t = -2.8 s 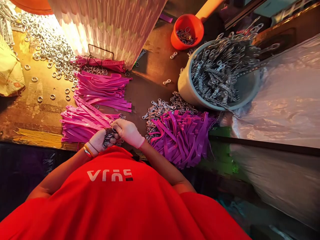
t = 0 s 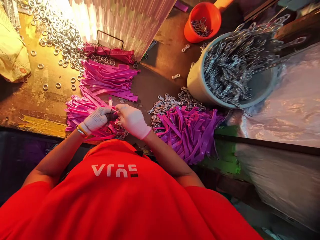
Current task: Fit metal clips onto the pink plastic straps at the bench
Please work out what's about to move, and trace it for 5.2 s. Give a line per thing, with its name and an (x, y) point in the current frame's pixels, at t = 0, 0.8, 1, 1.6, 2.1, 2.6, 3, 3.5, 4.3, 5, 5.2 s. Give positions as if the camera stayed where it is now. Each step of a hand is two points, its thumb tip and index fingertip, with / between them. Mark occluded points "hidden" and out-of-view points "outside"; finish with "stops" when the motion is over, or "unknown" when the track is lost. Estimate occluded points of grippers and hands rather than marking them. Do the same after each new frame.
handful of metal rings: hidden hidden hidden hidden hidden hidden (110, 141) (114, 126) hidden hidden hidden
pink plastic strap: (110, 107) (101, 105) hidden hidden hidden hidden hidden hidden hidden hidden hidden
metal clip: hidden hidden hidden hidden (118, 131) (116, 132) (119, 131) (120, 117) (133, 107) (122, 116) hidden
left hand: (116, 118)/(116, 120) (91, 107)/(92, 105) (93, 111)/(93, 111) (110, 139)/(114, 137) (108, 137)/(113, 133) (112, 136)/(115, 134) (117, 140)/(114, 141) (124, 119)/(119, 122) (133, 108)/(133, 108) (124, 124)/(118, 127) (121, 129)/(117, 130)
right hand: (118, 114)/(117, 109) (112, 117)/(118, 113) (131, 111)/(133, 109) (147, 111)/(146, 111) (119, 134)/(119, 129) (117, 135)/(118, 129) (119, 134)/(119, 127) (121, 119)/(117, 121) (134, 112)/(129, 111) (125, 118)/(123, 116) (122, 119)/(120, 117)

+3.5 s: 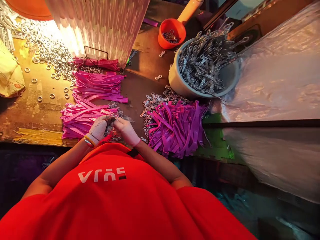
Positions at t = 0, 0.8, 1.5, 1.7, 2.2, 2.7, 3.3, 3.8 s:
handful of metal rings: (109, 127) hidden hidden hidden hidden hidden (100, 127) hidden
pink plastic strap: hidden hidden (114, 117) (112, 116) (113, 119) (97, 113) hidden hidden
metal clip: (114, 119) (124, 109) (115, 117) hidden hidden hidden hidden hidden
metal clip: hidden hidden hidden hidden hidden hidden (134, 112) (107, 115)
left hand: (116, 119)/(112, 123) (124, 109)/(124, 110) (117, 123)/(112, 127) (114, 128)/(112, 130) (113, 125)/(112, 129) (79, 110)/(80, 108) (109, 118)/(115, 115) (111, 128)/(113, 115)
right hand: (114, 120)/(111, 123) (126, 113)/(122, 113) (117, 118)/(116, 118) (115, 120)/(113, 118) (114, 127)/(116, 123) (106, 123)/(113, 120) (134, 113)/(132, 114) (110, 124)/(105, 115)

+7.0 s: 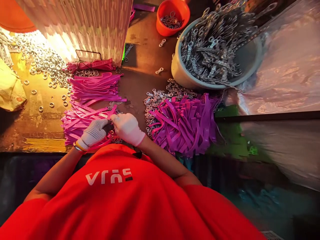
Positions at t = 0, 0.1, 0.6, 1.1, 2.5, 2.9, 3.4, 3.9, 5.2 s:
pink plastic strap: (113, 112) (113, 112) (106, 117) (95, 116) hidden hidden hidden hidden hidden
pink plastic strap: hidden hidden hidden hidden hidden hidden hidden (106, 107) (95, 121)
metal clip: hidden hidden hidden hidden (111, 130) (119, 114) (119, 118) (109, 116) hidden
left hand: (112, 127)/(109, 130) (111, 129)/(108, 133) (109, 132)/(108, 137) (85, 113)/(84, 114) (114, 130)/(110, 134) (117, 108)/(114, 113) unknown
right hand: (114, 123)/(113, 120) (113, 123)/(112, 120) (108, 135)/(113, 131) (123, 115)/(126, 113) (113, 131)/(113, 134) (118, 115)/(118, 120) (121, 120)/(117, 118) (112, 119)/(110, 118) (102, 134)/(108, 130)

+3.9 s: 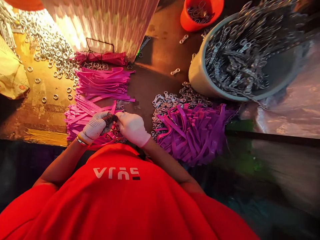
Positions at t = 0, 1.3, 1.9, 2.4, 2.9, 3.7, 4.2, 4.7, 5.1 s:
handful of metal rings: hidden hidden (96, 132) (96, 137) (102, 142) (107, 137) (104, 135) (101, 134) (98, 133)
pink plastic strap: (114, 108) (100, 121) hidden hidden hidden hidden hidden hidden hidden
pink plastic strap: hidden hidden hidden hidden hidden hidden hidden (100, 82) (102, 121)
metal clip: hidden hidden (153, 102) (121, 119) (105, 130) (113, 124) (121, 117) (128, 111) (108, 119)
left hand: (116, 120)/(112, 127) (96, 130)/(99, 132) (97, 115)/(106, 123) (104, 126)/(105, 129) (110, 132)/(109, 132) (116, 125)/(111, 129) unknown
right hand: (118, 121)/(116, 119) (106, 136)/(113, 131) (154, 102)/(152, 99) (124, 118)/(121, 113) (109, 133)/(104, 129) (114, 127)/(116, 126) unknown

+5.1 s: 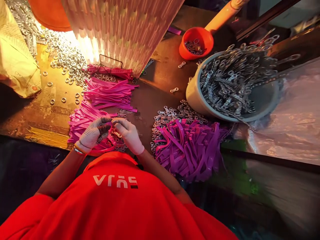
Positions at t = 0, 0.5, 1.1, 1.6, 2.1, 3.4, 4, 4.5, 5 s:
handful of metal rings: (102, 134) (99, 147) hidden hidden hidden hidden hidden hidden (101, 148)
pink plastic strap: (107, 123) (107, 133) (108, 123) (108, 121) (101, 125) hidden hidden hidden hidden
metal clip: (114, 123) (110, 134) hidden hidden hidden hidden hidden hidden hidden
metal clip: hidden hidden hidden hidden hidden (112, 135) (120, 131) (121, 129) (115, 133)
left hand: (113, 125)/(111, 122) (110, 139)/(108, 136) (111, 142)/(111, 143) (114, 141)/(112, 145) (89, 124)/(92, 122) (113, 142)/(114, 131) (114, 140)/(116, 136) (112, 145)/(115, 141) (110, 139)/(108, 143)
right hand: (116, 123)/(111, 123) (111, 137)/(109, 133) (113, 135)/(112, 132) (114, 140)/(117, 137) (115, 133)/(122, 132) (118, 137)/(114, 129) (117, 133)/(118, 129) (119, 128)/(123, 126) (113, 136)/(112, 129)

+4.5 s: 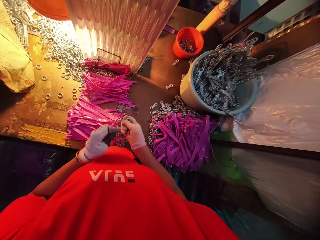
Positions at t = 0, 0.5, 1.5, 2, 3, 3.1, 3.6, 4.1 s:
pink plastic strap: hidden hidden hidden hidden (113, 119) (112, 117) (104, 121) (100, 114)
metal clip: (122, 122) (117, 126) (132, 113) (135, 114) (116, 122) hidden hidden hidden
left hand: (114, 138)/(117, 134) (112, 131)/(110, 136) (129, 104)/(127, 107) unknown
right hand: (121, 120)/(124, 120) (116, 128)/(114, 122) (130, 114)/(129, 120) (136, 114)/(132, 113) (118, 124)/(119, 123) (118, 124)/(117, 122) (113, 134)/(118, 132) (114, 123)/(118, 123)

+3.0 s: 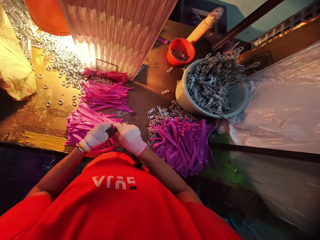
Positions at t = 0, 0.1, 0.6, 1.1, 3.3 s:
pink plastic strap: (112, 125) (111, 123) (103, 126) (99, 120) hidden
left hand: (112, 131)/(112, 134) (110, 134)/(113, 136) (110, 139)/(109, 144) (90, 120)/(90, 116) (126, 86)/(126, 87)
right hand: (116, 130)/(117, 128) (116, 129)/(115, 127) (112, 139)/(117, 137) (113, 129)/(117, 129) (134, 115)/(129, 119)

